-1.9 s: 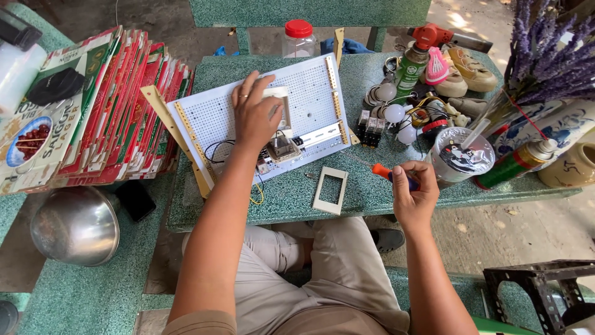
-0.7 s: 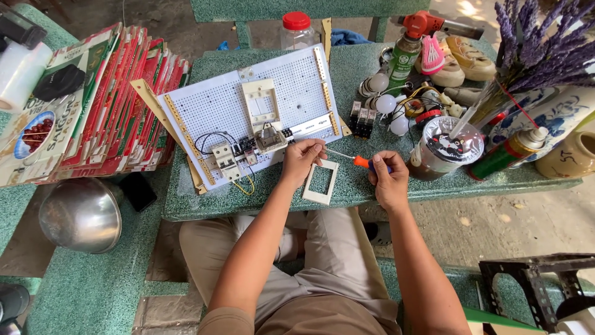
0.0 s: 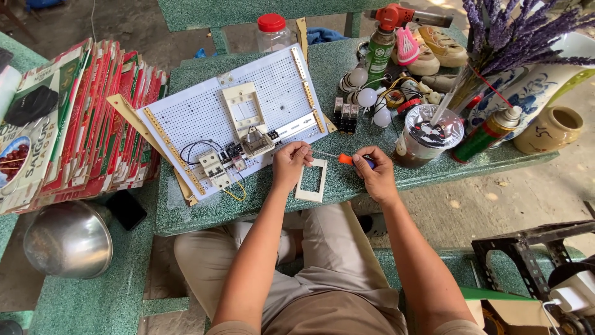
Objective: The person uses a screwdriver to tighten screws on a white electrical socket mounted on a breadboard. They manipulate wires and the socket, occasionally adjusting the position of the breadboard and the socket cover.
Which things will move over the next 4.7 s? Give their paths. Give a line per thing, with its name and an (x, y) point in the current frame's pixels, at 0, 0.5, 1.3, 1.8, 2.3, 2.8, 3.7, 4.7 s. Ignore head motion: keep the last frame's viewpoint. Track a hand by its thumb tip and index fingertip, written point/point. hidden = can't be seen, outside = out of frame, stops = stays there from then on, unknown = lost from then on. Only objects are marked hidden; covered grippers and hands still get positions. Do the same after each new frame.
screwdriver with orange and blue handle: (345, 159) (344, 158) (339, 153) (333, 151) (325, 145) (324, 145) (323, 143) (324, 140)
left hand: (306, 147)/(310, 147) (306, 147)/(309, 145) (304, 148)/(300, 147) (304, 148)/(299, 137) (308, 149)/(305, 138) stops
right hand: (356, 156)/(357, 156) (352, 156)/(354, 157) (346, 156)/(350, 154) (337, 154)/(341, 152) (329, 150)/(326, 138) (330, 146)/(333, 138) (328, 143)/(332, 138) (329, 141)/(329, 127)

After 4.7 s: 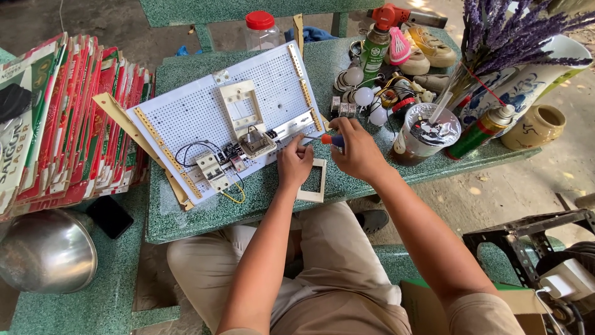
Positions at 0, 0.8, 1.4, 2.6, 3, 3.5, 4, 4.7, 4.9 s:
screwdriver with orange and blue handle: (326, 139) (325, 139) (323, 139) (349, 139) (348, 137) (354, 140) (267, 117) (264, 115) (293, 157)
white socket mounting frame: (241, 105) (241, 105) (241, 105) (241, 105) (234, 102) (202, 99) (204, 115) stops
gray wired electrical module: (256, 142) (256, 142) (256, 142) (256, 142) (256, 142) (227, 149) (237, 148) stops
left hand: (310, 150)/(305, 138) (310, 150)/(305, 139) (309, 150)/(304, 139) (283, 126)/(281, 117) (217, 105)/(207, 91) (184, 103)/(169, 85) (190, 122)/(178, 104) (220, 143)/(218, 139) (279, 181)/(280, 171)
right hand: (331, 140)/(331, 125) (331, 141)/(335, 128) (328, 140)/(332, 133) (365, 133)/(359, 136) (364, 133)/(358, 136) (370, 131)/(363, 133) (268, 128)/(273, 123) (264, 132)/(272, 130) (292, 172)/(295, 178)

